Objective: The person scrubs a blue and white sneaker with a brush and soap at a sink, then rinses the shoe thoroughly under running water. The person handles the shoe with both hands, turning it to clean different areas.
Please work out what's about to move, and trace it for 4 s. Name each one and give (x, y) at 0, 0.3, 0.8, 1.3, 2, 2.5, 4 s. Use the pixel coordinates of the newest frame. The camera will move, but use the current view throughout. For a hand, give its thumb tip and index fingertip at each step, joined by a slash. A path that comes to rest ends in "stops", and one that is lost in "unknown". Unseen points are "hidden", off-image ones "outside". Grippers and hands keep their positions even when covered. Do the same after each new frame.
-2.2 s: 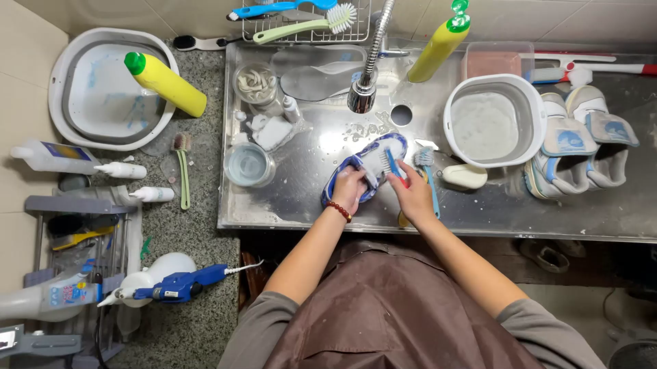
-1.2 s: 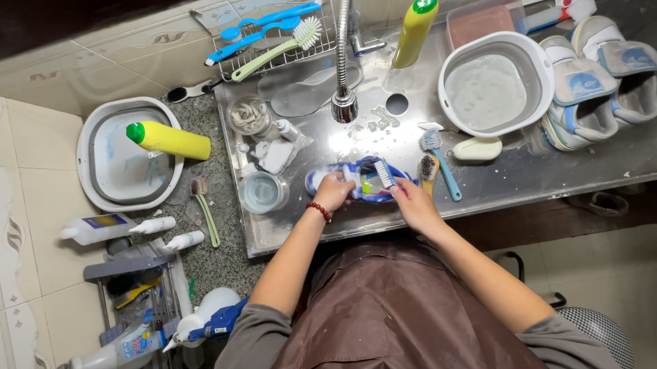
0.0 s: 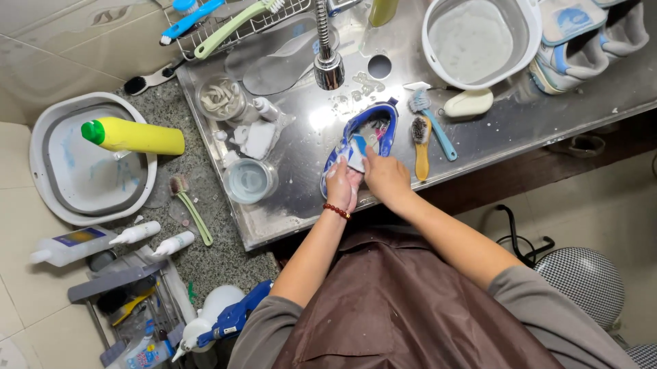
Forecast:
blue scrub brush with red grip: (360, 150) (361, 147) (362, 164) (345, 158) (363, 177) (353, 156) (361, 157)
left hand: (341, 157)/(351, 153) (340, 157)/(350, 153) (334, 152)/(345, 152) (336, 156)/(345, 156) (331, 158)/(339, 157) (365, 172)/(351, 154) (347, 163)/(349, 153)
right hand: (364, 160)/(366, 148) (363, 158)/(366, 147) (373, 181)/(368, 165) (355, 172)/(350, 157) (379, 190)/(369, 178) (366, 168)/(361, 152) (370, 167)/(368, 155)

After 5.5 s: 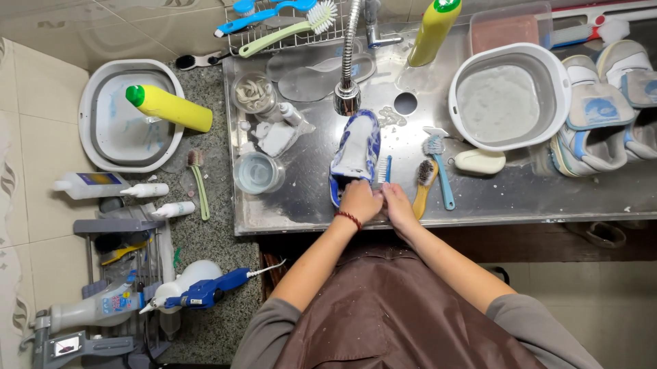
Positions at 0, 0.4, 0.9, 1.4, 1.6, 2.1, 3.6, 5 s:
blue and white sneaker: (355, 159) (353, 170) (366, 173) (370, 174) (370, 177) (365, 175) (368, 179) (372, 178)
blue scrub brush with red grip: (386, 173) (392, 167) (368, 179) (377, 164) (375, 186) (363, 194) (357, 180) (371, 197)
left hand: (375, 193)/(366, 188) (340, 177)/(345, 167) (360, 188)/(367, 181) (370, 193)/(375, 188) (367, 189)/(374, 180) (353, 171)/(365, 169) (351, 166)/(366, 169) (356, 166)/(371, 169)
right hand: (386, 184)/(379, 190) (395, 180)/(399, 160) (374, 196)/(371, 176) (380, 179)/(381, 159) (385, 203)/(380, 184) (372, 211)/(366, 193) (365, 194)/(362, 176) (380, 212)/(376, 193)

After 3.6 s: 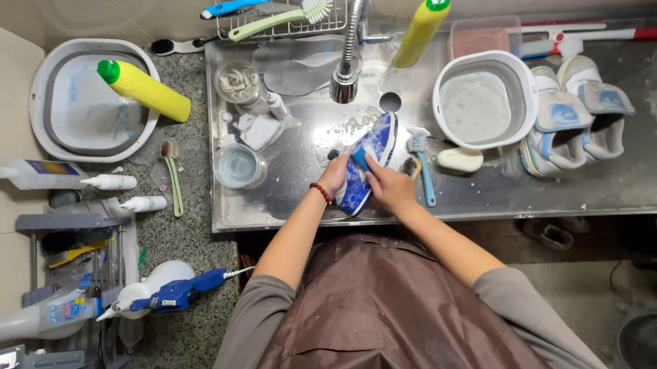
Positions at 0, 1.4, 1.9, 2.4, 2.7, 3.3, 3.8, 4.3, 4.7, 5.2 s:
blue and white sneaker: (365, 164) (371, 162) (370, 165) (369, 162) (365, 161) (361, 161) (357, 167) (357, 166) (353, 164) (335, 161)
blue scrub brush with red grip: (361, 160) (374, 177) (377, 173) (368, 179) (367, 166) (377, 147) (395, 135) (381, 161) (411, 145) (450, 118)
left hand: (350, 150)/(363, 155) (356, 150)/(369, 154) (350, 150)/(364, 156) (348, 148)/(362, 158) (345, 144)/(359, 149) (342, 145)/(356, 149) (350, 166)/(348, 166) (347, 170)/(346, 170) (342, 168)/(345, 168) (332, 165)/(332, 168)
right hand: (368, 175)/(366, 156) (382, 192)/(379, 174) (385, 188)/(381, 171) (377, 195)/(372, 177) (377, 181)/(373, 164) (382, 164)/(380, 145) (398, 150)/(397, 132) (389, 177)/(386, 158) (419, 148)/(411, 157) (448, 129)/(458, 115)

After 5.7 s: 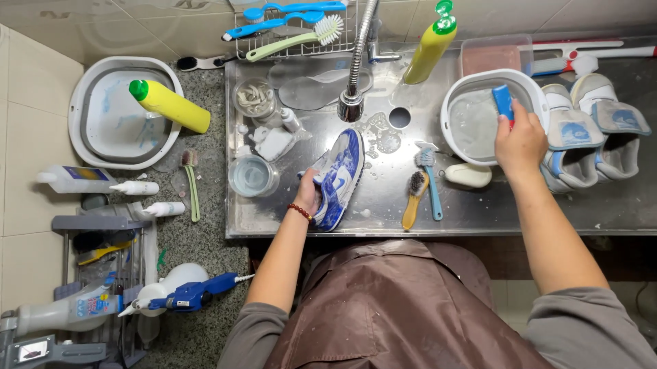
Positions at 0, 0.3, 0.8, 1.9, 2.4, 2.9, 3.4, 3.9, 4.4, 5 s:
blue and white sneaker: (338, 177) (346, 172) (355, 168) (341, 173) (341, 179) (347, 176) (350, 177) (350, 178) (349, 178) (349, 187)
blue scrub brush with red grip: (504, 105) (498, 114) (384, 162) (398, 147) (385, 160) (371, 167) (362, 172) (369, 172) (366, 176) (382, 180)
left hand: (315, 165)/(330, 164) (335, 179)/(341, 180) (319, 163)/(344, 158) (340, 187)/(348, 176) (368, 216)/(359, 185) (371, 214)/(363, 203) (370, 214)/(362, 211) (361, 214)/(361, 210) (360, 215)/(361, 208) (358, 224)/(362, 213)
right hand: (500, 117)/(511, 102) (495, 141)/(498, 137) (387, 171)/(391, 153) (403, 160)/(401, 141) (399, 168)/(390, 156) (384, 180)/(375, 163) (372, 187)/(368, 169) (377, 188)/(373, 170) (374, 192)/(372, 174) (388, 194)/(386, 178)

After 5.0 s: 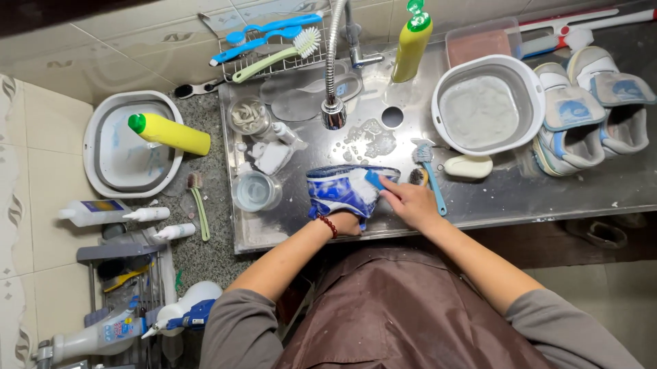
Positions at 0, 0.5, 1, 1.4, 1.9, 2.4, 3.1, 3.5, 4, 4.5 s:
blue and white sneaker: (349, 190) (347, 188) (347, 188) (347, 182) (348, 181) (360, 188) (342, 168) (345, 161) (349, 162) (354, 163)
blue scrub brush with red grip: (375, 181) (369, 191) (376, 189) (353, 181) (353, 170) (366, 135) (366, 168) (349, 170) (351, 184) (364, 178)
left hand: (362, 226)/(365, 214) (362, 227)/(364, 212) (364, 228)/(362, 213) (360, 219)/(362, 213) (357, 225)/(359, 219) (359, 227)/(364, 218) (317, 164)/(342, 155) (318, 165)/(344, 155) (330, 184)/(343, 181) (342, 183)/(362, 166)
right hand: (382, 194)/(379, 179) (379, 204)/(375, 188) (384, 202)/(380, 185) (362, 196)/(358, 176) (360, 184)/(359, 165) (363, 152)/(356, 130) (366, 183)/(368, 160) (359, 187)/(358, 167) (359, 200)/(359, 179) (366, 188)/(369, 165)

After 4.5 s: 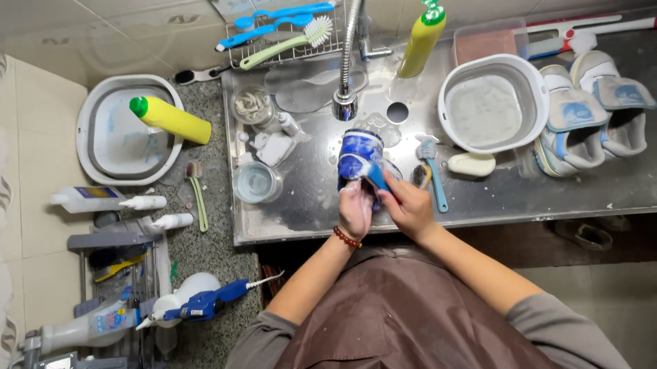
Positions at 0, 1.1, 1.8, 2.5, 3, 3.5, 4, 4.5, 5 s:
blue scrub brush with red grip: (377, 177) (383, 173) (406, 173) (381, 167) (399, 175) (381, 153) (390, 146) (376, 187) (367, 153)
left hand: (351, 182)/(371, 166) (375, 182)/(387, 172) (405, 207)/(404, 196) (403, 207)/(396, 200) (375, 176)/(391, 145) (369, 175)/(385, 143) (357, 163)/(370, 147) (344, 152)/(361, 144) (343, 156)/(363, 147)
right hand: (378, 188)/(382, 165) (389, 186)/(393, 160) (411, 189)/(411, 171) (394, 186)/(391, 168) (400, 183)/(402, 163) (390, 168)/(393, 148) (389, 168)/(397, 144) (375, 197)/(379, 174) (372, 170)/(375, 148)

